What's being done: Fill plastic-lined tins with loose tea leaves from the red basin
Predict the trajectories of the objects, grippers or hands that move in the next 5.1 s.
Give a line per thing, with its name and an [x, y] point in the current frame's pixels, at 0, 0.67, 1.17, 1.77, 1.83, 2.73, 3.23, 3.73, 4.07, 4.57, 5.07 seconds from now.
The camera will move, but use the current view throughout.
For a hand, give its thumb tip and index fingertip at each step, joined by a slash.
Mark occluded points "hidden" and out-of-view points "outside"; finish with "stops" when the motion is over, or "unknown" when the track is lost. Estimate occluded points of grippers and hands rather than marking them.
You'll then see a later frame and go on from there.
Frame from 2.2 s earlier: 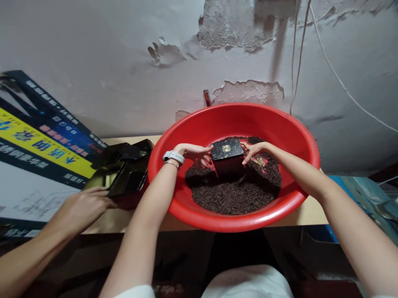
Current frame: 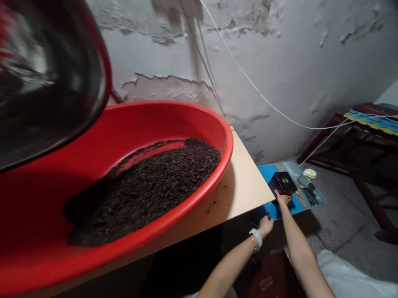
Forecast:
red tea tin with gold-emblem black lid: [284, 184] [274, 193] hidden hidden hidden hidden hidden hidden hidden hidden hidden
red tea tin with gold interior: outside outside outside outside outside hidden [143, 198] [145, 199] [145, 201] [154, 171] [157, 161]
black tin lid: hidden hidden hidden outside outside hidden [115, 169] [116, 170] [118, 173] [133, 151] [139, 141]
left hand: [273, 220]/[272, 214] [312, 195]/[316, 187] [94, 79]/[103, 102] outside outside unknown

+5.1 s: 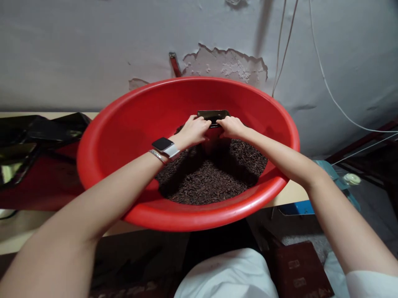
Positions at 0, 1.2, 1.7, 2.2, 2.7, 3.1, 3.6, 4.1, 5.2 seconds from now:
red tea tin with gold interior: [215, 138] [213, 134] [213, 132] [213, 152] [212, 141] [212, 142] [201, 141] [210, 141] [219, 149]
black tin lid: [213, 118] [213, 107] [212, 105] [211, 127] [207, 120] [206, 120] [202, 122] [208, 120] [212, 131]
left hand: [207, 137]/[208, 130] [201, 124]/[203, 128] [201, 126]/[203, 127] [211, 135]/[206, 133] [207, 134]/[206, 130] [206, 136]/[204, 131] [196, 139]/[197, 136] [210, 137]/[211, 134] [209, 154]/[205, 149]
right hand: [220, 137]/[217, 127] [219, 125]/[217, 125] [221, 126]/[220, 123] [220, 140]/[219, 134] [217, 134]/[214, 127] [216, 134]/[213, 126] [206, 140]/[205, 134] [219, 139]/[215, 131] [218, 155]/[217, 147]

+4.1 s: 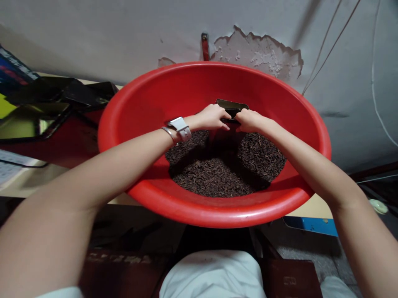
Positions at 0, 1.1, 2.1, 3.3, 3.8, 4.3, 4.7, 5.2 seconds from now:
red tea tin with gold interior: [228, 132] [235, 143] [231, 136] stops
black tin lid: [232, 109] [233, 121] [231, 113] hidden [188, 124] stops
clear plastic liner bag: hidden hidden hidden [223, 126] [229, 123] [236, 120] [229, 114] [237, 109]
left hand: [228, 128]/[230, 125] [224, 145]/[221, 140] [225, 97]/[219, 105] unknown
right hand: [237, 132]/[234, 123] [233, 149]/[233, 140] [237, 114]/[237, 111] [236, 123]/[227, 126] unknown

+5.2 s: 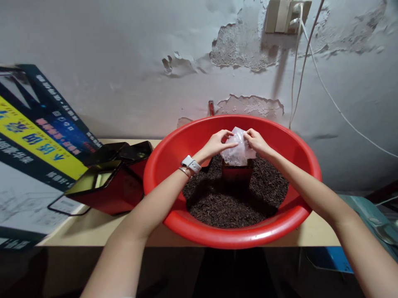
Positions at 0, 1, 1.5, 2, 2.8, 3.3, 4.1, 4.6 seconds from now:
clear plastic liner bag: [238, 147] [233, 133] [230, 130] [235, 159] [246, 124] [234, 135] [229, 134] [243, 131]
left hand: [238, 144]/[235, 136] [215, 126]/[214, 129] unknown
right hand: [243, 134]/[245, 138] [250, 126]/[252, 126] [262, 117]/[262, 122] [231, 163]/[233, 162] [270, 119]/[271, 123] [244, 135]/[247, 130] [238, 136]/[237, 136] [263, 123]/[259, 118]

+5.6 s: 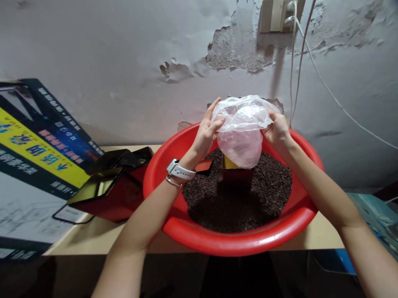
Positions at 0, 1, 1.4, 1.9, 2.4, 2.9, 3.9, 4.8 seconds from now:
clear plastic liner bag: [241, 128] [242, 125] [243, 128] [241, 137] [239, 141] [239, 142] [235, 138] [237, 143]
left hand: [225, 118]/[222, 99] [241, 130]/[235, 122] [239, 125]/[235, 122] [235, 129]/[234, 130] [238, 134]/[236, 136] [237, 137]/[237, 137] [231, 151]/[237, 138] [218, 145]/[228, 132]
right hand: [260, 108]/[255, 108] [246, 125]/[248, 121] [246, 125]/[247, 121] [242, 129]/[243, 126] [241, 136]/[242, 133] [241, 138]/[241, 134] [225, 154]/[212, 144] [251, 144]/[246, 140]

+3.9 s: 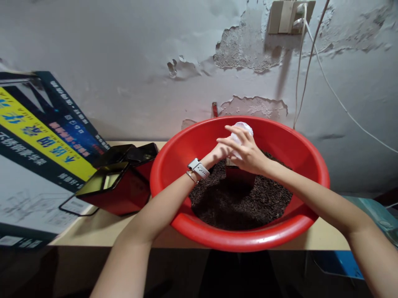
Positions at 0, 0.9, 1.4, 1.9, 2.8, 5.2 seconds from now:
red tea tin with gold interior: [240, 175] [240, 175] [240, 175] [240, 175] [242, 174] [240, 165]
clear plastic liner bag: [241, 137] [242, 142] [241, 151] [242, 157] stops
left hand: [236, 149]/[243, 137] [223, 144]/[234, 131] [236, 152]/[233, 149] [227, 158]/[234, 155] [222, 163]/[222, 161] [223, 171]/[225, 167]
right hand: [231, 152]/[219, 142] [256, 143]/[251, 139] [252, 154]/[247, 153] [252, 155]/[244, 158] [257, 158]/[254, 153] [251, 170]/[253, 174]

